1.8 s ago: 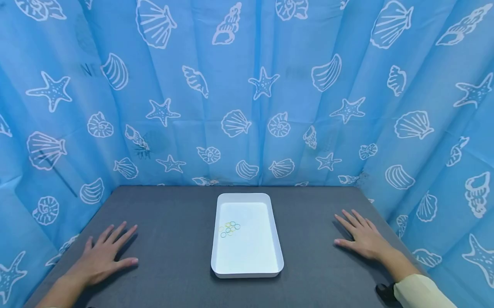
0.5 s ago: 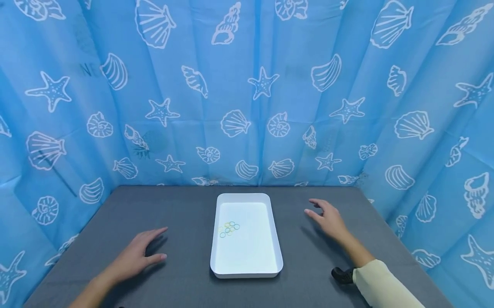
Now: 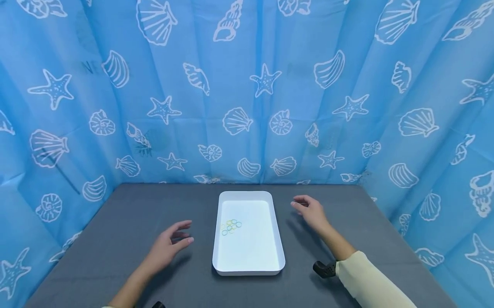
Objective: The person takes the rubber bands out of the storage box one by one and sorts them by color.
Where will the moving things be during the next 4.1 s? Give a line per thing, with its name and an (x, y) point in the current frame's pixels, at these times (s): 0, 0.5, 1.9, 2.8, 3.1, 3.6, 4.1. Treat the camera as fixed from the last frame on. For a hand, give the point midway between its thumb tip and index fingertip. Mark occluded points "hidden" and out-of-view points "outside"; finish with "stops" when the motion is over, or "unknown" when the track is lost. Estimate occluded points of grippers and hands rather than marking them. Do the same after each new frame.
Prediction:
left hand: (197, 230) (213, 233) (222, 235) stops
right hand: (297, 201) (283, 193) (243, 217) stops

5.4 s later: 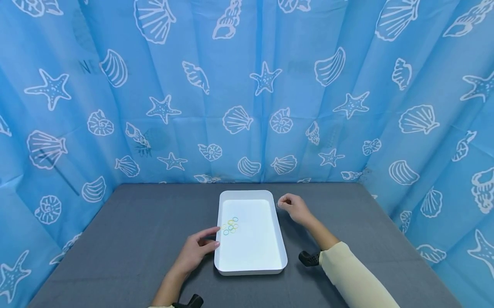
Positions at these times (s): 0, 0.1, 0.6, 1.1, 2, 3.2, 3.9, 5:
right hand: (284, 204) (287, 205) (294, 207) (293, 205) (291, 199) (253, 190) (242, 208) (242, 220)

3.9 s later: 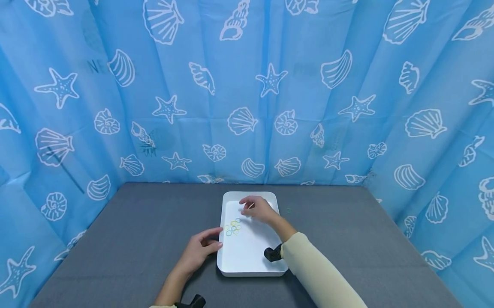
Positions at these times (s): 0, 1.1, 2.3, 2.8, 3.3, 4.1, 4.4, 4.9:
green rubber band: (238, 221) (239, 221) (256, 208) (275, 206) (289, 215) (295, 212) stops
right hand: (245, 209) (245, 222) (260, 206) (280, 204) (295, 213) (301, 211) stops

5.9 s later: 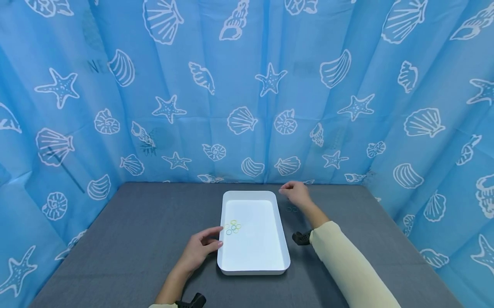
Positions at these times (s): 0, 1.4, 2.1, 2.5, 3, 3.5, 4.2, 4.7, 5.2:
yellow rubber band: (239, 226) (239, 226) (238, 226) (239, 227) (239, 228) (243, 221) (265, 207) (279, 212) (289, 216)
right hand: (286, 190) (244, 223) (244, 226) (245, 227) (246, 226) (248, 220) (269, 204) (284, 208) (295, 213)

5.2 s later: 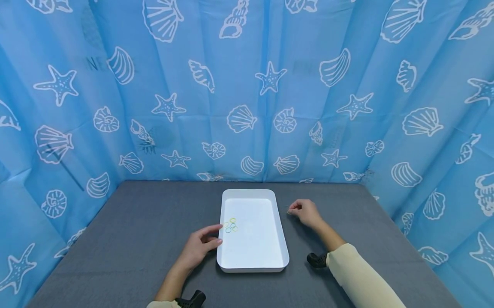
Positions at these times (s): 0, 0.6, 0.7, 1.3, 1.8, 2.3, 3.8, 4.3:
right hand: (294, 211) (294, 212) (294, 212) (295, 209) (291, 198) (279, 192) (239, 217) (238, 219)

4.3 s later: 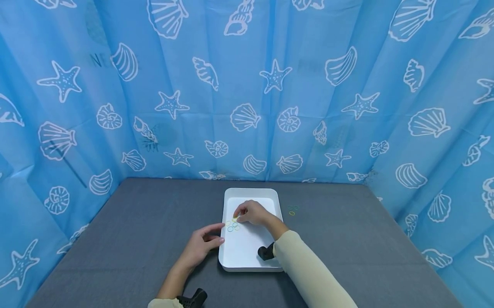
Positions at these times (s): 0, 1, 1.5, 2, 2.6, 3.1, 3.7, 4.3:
yellow rubber band: (235, 220) (239, 217) (246, 209) (259, 204) (284, 209) (294, 213) (297, 213) (299, 213)
right hand: (241, 218) (243, 215) (250, 207) (264, 201) (289, 205) (300, 212) (303, 212) (304, 211)

